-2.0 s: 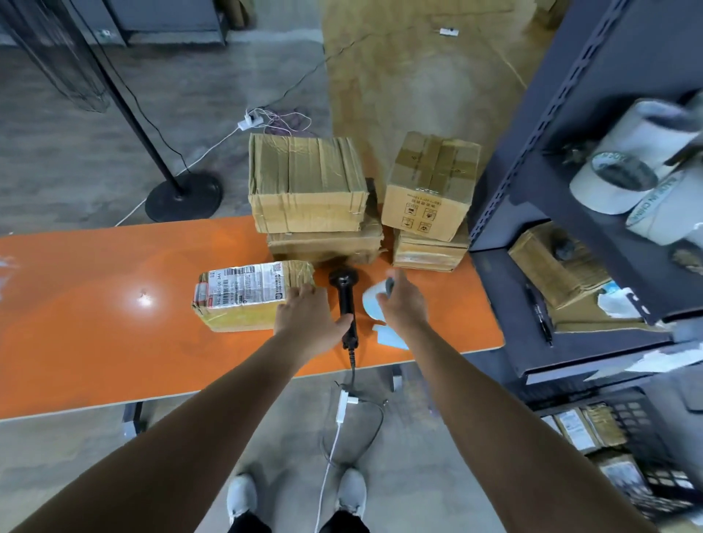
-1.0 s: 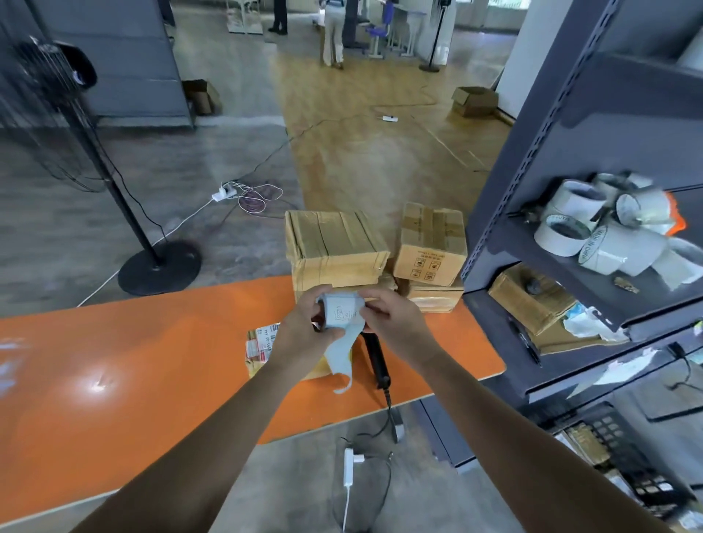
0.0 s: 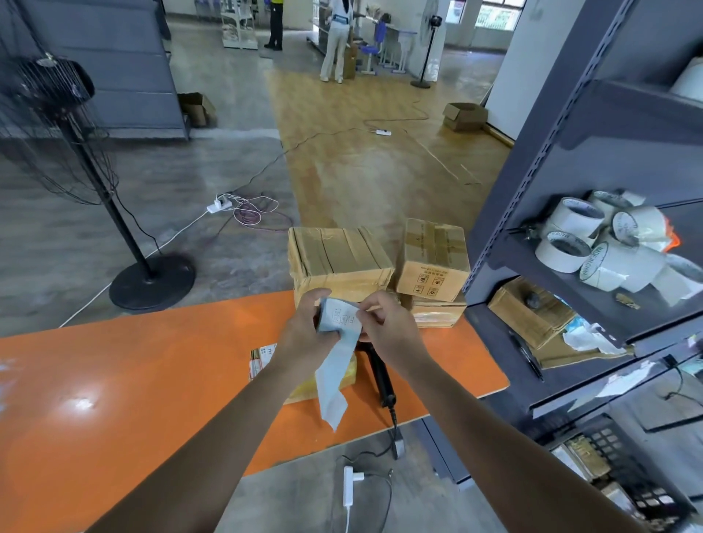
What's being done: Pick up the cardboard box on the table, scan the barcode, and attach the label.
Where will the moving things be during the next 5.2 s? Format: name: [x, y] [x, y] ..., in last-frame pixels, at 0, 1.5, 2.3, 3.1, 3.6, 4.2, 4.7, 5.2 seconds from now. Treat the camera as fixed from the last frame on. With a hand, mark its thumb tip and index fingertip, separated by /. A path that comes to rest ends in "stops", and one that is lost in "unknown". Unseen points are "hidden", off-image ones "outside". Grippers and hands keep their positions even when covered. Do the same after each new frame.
yellow-taped cardboard parcel: [299, 374] [299, 374] [299, 374] [299, 374] [312, 369] [311, 369] [310, 367] [304, 370]
blue label roll: [338, 318] [449, 336] [425, 363] [429, 367] stops
small white label sticker: [343, 318] [421, 329] [406, 361] [351, 364] [316, 356] [308, 360] stops
left hand: [338, 329]/[333, 289] [407, 322]/[404, 322] [389, 355]/[390, 353] [335, 362]/[337, 357] [301, 355]/[289, 346] [293, 356]/[284, 351] [301, 350]/[275, 344] [293, 383]/[259, 347]
right hand: [358, 310]/[358, 312] [466, 324]/[461, 315] [422, 355]/[425, 348] [358, 351]/[360, 356] [327, 341]/[334, 354] [317, 345]/[325, 353] [310, 345]/[327, 334] [318, 360]/[340, 326]

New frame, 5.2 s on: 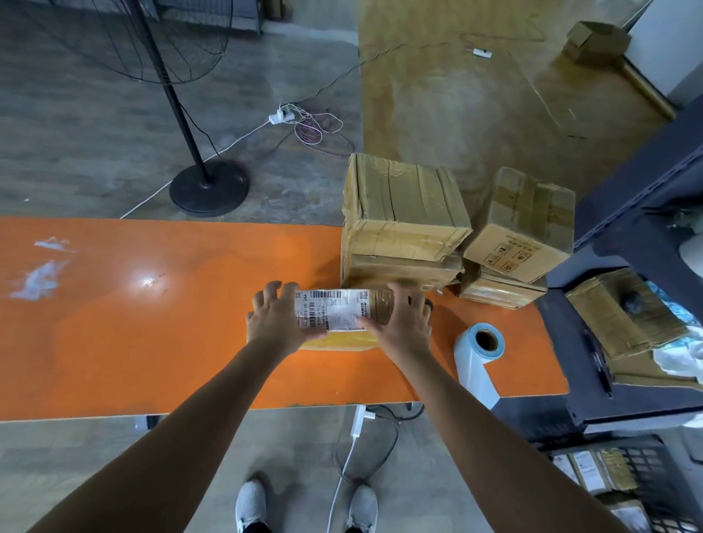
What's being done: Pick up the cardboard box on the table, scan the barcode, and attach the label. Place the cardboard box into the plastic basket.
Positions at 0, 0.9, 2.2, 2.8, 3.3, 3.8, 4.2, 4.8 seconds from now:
yellow-taped cardboard parcel: [338, 319] [408, 331] outside outside outside [689, 526] [597, 499] [566, 481]
small white label sticker: [343, 315] [416, 316] outside outside outside hidden hidden hidden
left hand: [325, 334]/[295, 285] [382, 340]/[345, 289] outside outside outside outside/[666, 515] [606, 517]/[571, 483] [577, 495]/[548, 470]
right hand: [356, 316]/[389, 283] [439, 340]/[481, 279] outside outside outside outside [612, 508]/[618, 473] [578, 491]/[584, 458]

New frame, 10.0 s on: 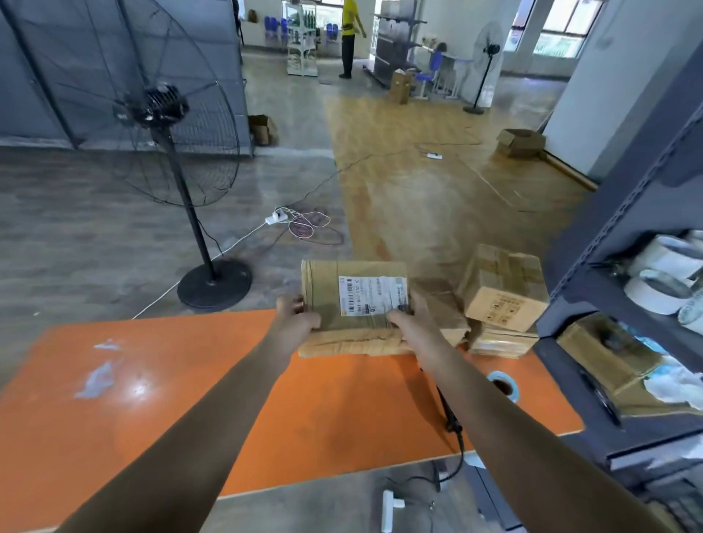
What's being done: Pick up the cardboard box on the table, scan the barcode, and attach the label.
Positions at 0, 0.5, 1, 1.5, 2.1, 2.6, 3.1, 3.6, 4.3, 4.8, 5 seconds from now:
worn brown cardboard box: [355, 308] [338, 353] [323, 380] [340, 377] [344, 377] [344, 377] [344, 377] [343, 382] [341, 381] [341, 377] [334, 375]
black barcode scanner: [449, 413] [449, 413] [449, 413] [449, 413] [439, 382] [437, 393] [440, 364] [392, 363] [377, 373] [428, 377] [441, 382]
left hand: [322, 323]/[309, 300] [297, 362]/[300, 333] [289, 381]/[257, 362] [339, 414]/[323, 372] [397, 385]/[368, 342] [431, 383]/[396, 339] [404, 380]/[364, 334] [353, 405]/[323, 358] [342, 410]/[313, 366] [390, 390]/[350, 347] [412, 383]/[374, 341]
right hand: [385, 314]/[399, 291] [361, 357]/[381, 328] [353, 389]/[368, 375] [362, 402]/[381, 383] [428, 368]/[437, 365] [432, 369]/[437, 389] [435, 339]/[433, 365] [377, 336]/[384, 372] [363, 345]/[368, 378] [414, 352]/[418, 376] [427, 364]/[434, 383]

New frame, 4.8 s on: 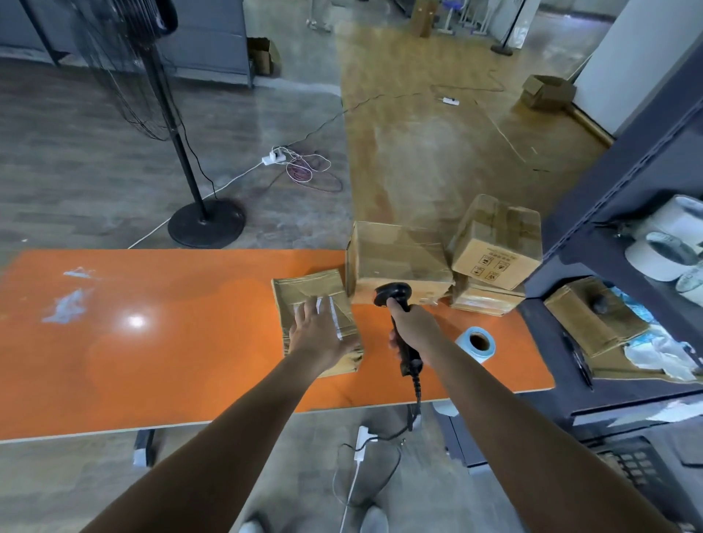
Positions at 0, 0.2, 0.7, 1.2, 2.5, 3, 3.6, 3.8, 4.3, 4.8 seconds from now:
blue label roll: [476, 345] [476, 345] [476, 345] [470, 345] [388, 302] [382, 300] [389, 295] [389, 294] [395, 296] [405, 300]
black barcode scanner: [402, 326] [416, 333] [416, 337] stops
left hand: [360, 336]/[323, 291] [384, 331]/[350, 287] [415, 339]/[386, 294] [449, 350]/[424, 309] [383, 321]/[366, 280] [374, 321]/[370, 278] [379, 308]/[380, 268] [380, 306]/[381, 264] [381, 287]/[385, 289] [382, 296]/[387, 302]
right hand: [390, 300]/[392, 325] [403, 315]/[409, 333] [410, 325]/[418, 339] [458, 343]/[467, 327] [400, 316]/[406, 281] [400, 302]/[399, 282] [407, 293]/[408, 284] [408, 291]/[410, 284] [412, 305]/[410, 307] [430, 291]/[428, 283]

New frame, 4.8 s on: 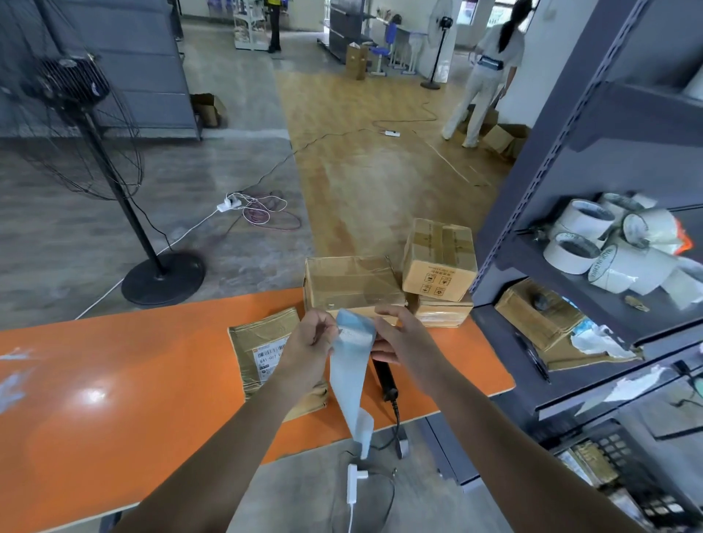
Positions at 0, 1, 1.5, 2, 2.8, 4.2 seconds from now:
blue label roll: [355, 329] [412, 353] [407, 360] [413, 358] stops
worn brown cardboard box: [271, 360] [271, 360] [271, 360] [271, 360] [271, 360] [275, 376]
small white label sticker: [348, 335] [394, 345] [384, 348] [299, 329] [266, 332] [268, 347]
left hand: [330, 329]/[334, 334] [376, 341]/[379, 339] [370, 342]/[374, 339] [283, 323]/[286, 320] [250, 329]/[245, 318] [253, 333]/[238, 332]
right hand: [374, 317]/[372, 309] [415, 345]/[416, 342] [403, 331]/[403, 344] [315, 321]/[317, 327] [280, 321]/[282, 326] [273, 325]/[282, 317]

